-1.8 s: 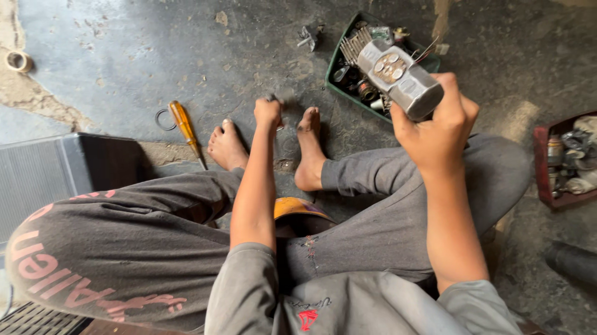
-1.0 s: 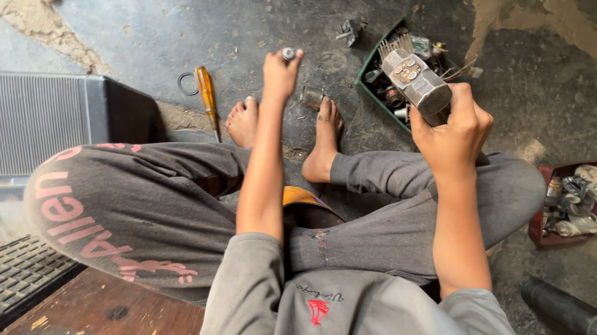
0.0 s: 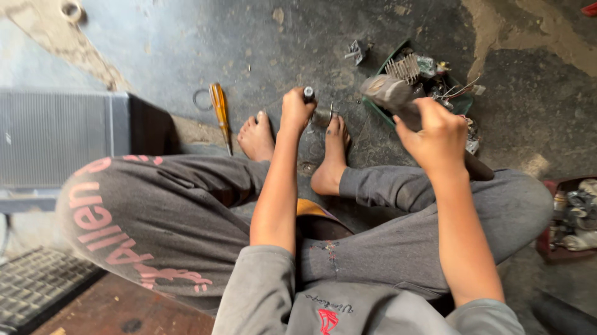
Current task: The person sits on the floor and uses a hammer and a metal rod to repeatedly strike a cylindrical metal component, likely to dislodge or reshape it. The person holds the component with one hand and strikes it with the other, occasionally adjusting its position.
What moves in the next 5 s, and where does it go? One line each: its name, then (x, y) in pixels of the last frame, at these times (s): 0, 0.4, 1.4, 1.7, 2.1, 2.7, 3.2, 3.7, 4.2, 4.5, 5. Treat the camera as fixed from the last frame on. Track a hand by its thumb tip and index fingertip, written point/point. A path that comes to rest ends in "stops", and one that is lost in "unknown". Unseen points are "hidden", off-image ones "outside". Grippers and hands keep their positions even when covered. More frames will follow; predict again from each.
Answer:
sledge hammer with wooden handle: (416, 116) (377, 98) (343, 99) (354, 106) (344, 120) (458, 130) (463, 134) (455, 131) (447, 132) (443, 130) (439, 128)
steel punch rod: (308, 99) (306, 99) (300, 106) (295, 106) (290, 110) (290, 131) (299, 139) (291, 130) (297, 102) (299, 102) (301, 107)
left hand: (315, 99)/(308, 96) (314, 102)/(309, 97) (309, 106)/(303, 103) (305, 108)/(301, 107) (302, 106)/(298, 104) (305, 100)/(300, 117) (315, 123)/(309, 123) (305, 108)/(297, 116) (313, 94)/(295, 103) (314, 95)/(302, 103) (312, 107)/(305, 106)
right hand: (397, 117)/(413, 106) (356, 104)/(373, 89) (331, 100)/(345, 89) (340, 108)/(354, 96) (338, 114)/(341, 96) (442, 119)/(450, 117) (447, 122)/(455, 120) (438, 119)/(444, 121) (434, 116)/(440, 120) (429, 115)/(435, 118) (424, 115)/(433, 118)

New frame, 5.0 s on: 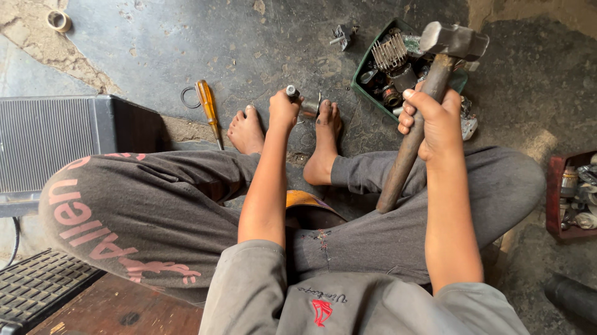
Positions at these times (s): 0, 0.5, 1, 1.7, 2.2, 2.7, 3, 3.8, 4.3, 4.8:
sledge hammer with wooden handle: (426, 104) (368, 76) (342, 72) (349, 93) (346, 79) (336, 84) (348, 72) (368, 80) (437, 107) (455, 104)
steel punch rod: (292, 97) (294, 94) (296, 97) (299, 101) (305, 97) (306, 97) (304, 95) (298, 91) (296, 108) (297, 109)
left hand: (303, 96)/(296, 96) (304, 93)/(296, 94) (304, 97)/(298, 98) (308, 99)/(302, 96) (308, 99)/(305, 94) (306, 103)/(304, 97) (311, 97)/(305, 93) (308, 91)/(301, 93) (311, 102)/(299, 114) (306, 109)/(298, 103)
right hand: (409, 92)/(419, 95) (351, 81)/(360, 63) (326, 78)/(334, 60) (329, 95)/(332, 78) (329, 89)/(336, 73) (325, 89)/(334, 73) (335, 77)/(346, 59) (347, 87)/(365, 71) (418, 104)/(421, 104) (454, 79)/(454, 86)

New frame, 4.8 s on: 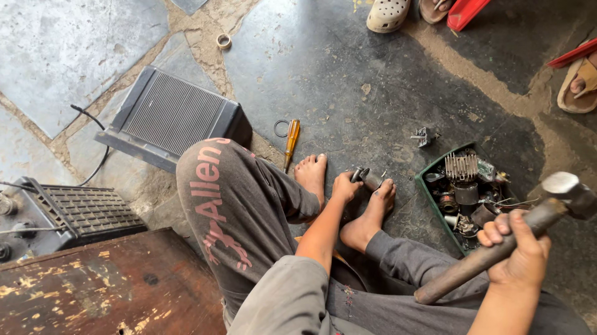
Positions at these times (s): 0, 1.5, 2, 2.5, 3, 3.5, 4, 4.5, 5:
sledge hammer with wooden handle: (513, 238) (508, 242) (512, 245) (505, 242) (503, 240) (500, 238) (494, 235) (540, 247) (436, 196)
steel punch rod: (356, 177) (367, 175) (343, 162) (373, 145) (364, 150) (363, 155) (360, 167) (353, 168) (356, 166)
left hand: (365, 180)/(360, 172) (378, 183)/(365, 180) (356, 139)/(352, 148) (384, 142)/(374, 144) (374, 149)/(366, 149) (374, 155)/(368, 153) (371, 169)/(361, 168) (365, 173)/(355, 171) (366, 171)/(355, 168)
right hand: (518, 216)/(516, 222) (520, 213)/(518, 223) (525, 214)/(520, 218) (515, 210)/(511, 216) (513, 208)/(510, 216) (509, 207)/(509, 215) (498, 204)/(501, 208) (548, 220)/(555, 230) (417, 189)/(431, 183)

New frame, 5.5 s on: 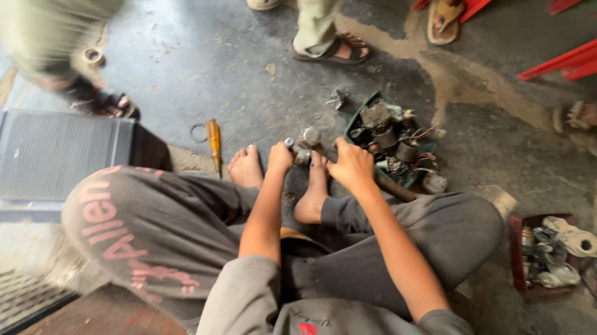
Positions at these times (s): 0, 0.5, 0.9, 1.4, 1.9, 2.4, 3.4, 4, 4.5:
sledge hammer with wooden handle: (347, 166) (345, 172) (343, 149) (335, 159) (323, 147) (335, 141) (350, 168) (356, 145) (330, 152)
steel punch rod: (289, 147) (289, 147) (289, 149) (281, 152) (287, 151) (285, 153) (325, 159) hidden hidden
green plastic tray of scrap parts: (392, 141) (392, 141) (392, 141) (392, 141) (392, 141) (392, 141) (388, 141) (368, 165) (382, 165)
left hand: (298, 149)/(289, 148) (291, 150)/(288, 147) (297, 149)/(289, 150) (293, 150)/(283, 151) (294, 151)/(287, 152) (292, 153)/(286, 154) (354, 169)/(356, 167) (345, 199)/(346, 199) (355, 175)/(348, 170)
right hand: (328, 161)/(338, 146) (326, 168)/(336, 157) (324, 149)/(335, 135) (316, 157)/(323, 144) (312, 150)/(320, 137) (323, 148)/(335, 135) (332, 191)/(331, 173) (334, 168)/(352, 149) (314, 172)/(319, 154)

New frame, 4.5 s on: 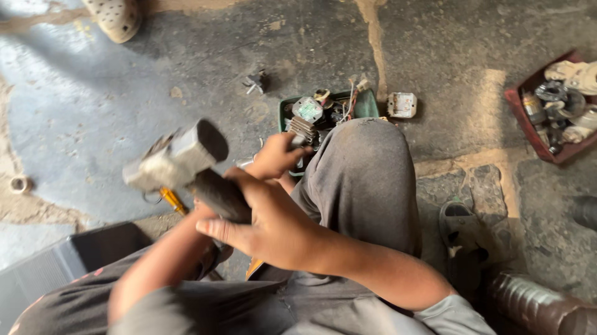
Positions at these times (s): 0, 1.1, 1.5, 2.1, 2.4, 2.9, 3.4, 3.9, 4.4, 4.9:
sledge hammer with wooden handle: (215, 191) (139, 237) (159, 268) (165, 272) (168, 269) (174, 272) (196, 255) (197, 235) (222, 209) (269, 182)
steel punch rod: hidden (162, 294) (174, 294) (181, 295) (181, 293) (173, 298) (186, 280) (202, 251) (219, 222) (234, 214)
square silver electrical module: (402, 104) (402, 101) (405, 106) (426, 105) (367, 109) (360, 103) stops
small metal bracket part: (256, 82) (256, 82) (256, 82) (256, 82) (256, 82) (259, 85) (318, 108) hidden hidden hidden
left hand: (308, 150)/(302, 147) (142, 277)/(160, 270) (158, 272)/(179, 282) (158, 268)/(181, 271) (161, 260)/(183, 266) (174, 269)/(184, 271) (196, 260)/(199, 250) (196, 228)/(207, 228) (227, 214)/(234, 199) (231, 188)/(237, 183)
right hand: (199, 230)/(208, 196) (388, 84)/(394, 85) (391, 103)/(419, 80) (408, 100)/(437, 86) (364, 131)/(367, 100) (260, 88)/(255, 64) (323, 124)/(331, 108) (398, 91)/(418, 74) (237, 199)/(241, 166) (256, 180)/(248, 169)

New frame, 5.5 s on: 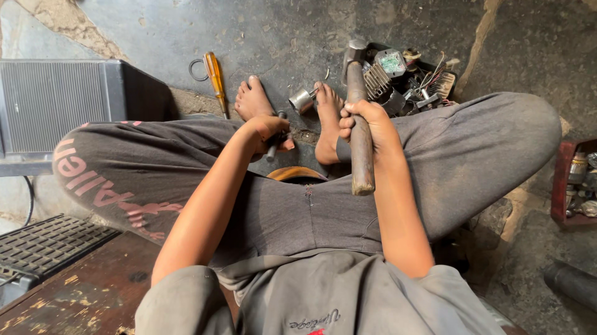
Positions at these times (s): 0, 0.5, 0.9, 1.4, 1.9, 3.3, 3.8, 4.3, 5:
sledge hammer with wooden handle: (358, 110) (358, 112) (355, 114) (354, 116) (366, 101) (341, 112) (317, 116) (315, 117) (312, 116)
steel punch rod: (276, 136) (289, 113) (280, 105) (280, 105) (281, 85) (276, 80) (271, 82) stops
left hand: (291, 125)/(289, 132) (306, 118)/(288, 113) (302, 137)/(303, 134) (309, 133)/(306, 130) (288, 88)/(275, 77) (281, 81)/(266, 78) (281, 85)/(266, 76) (278, 83)/(268, 80) (283, 77)/(273, 73)
right hand: (352, 104)/(348, 107) (351, 103)/(348, 106) (348, 106)/(346, 108) (349, 105)/(344, 104) (363, 89)/(355, 96) (334, 103)/(333, 106) (310, 104)/(310, 108) (305, 108)/(308, 110) (303, 114)/(323, 90)

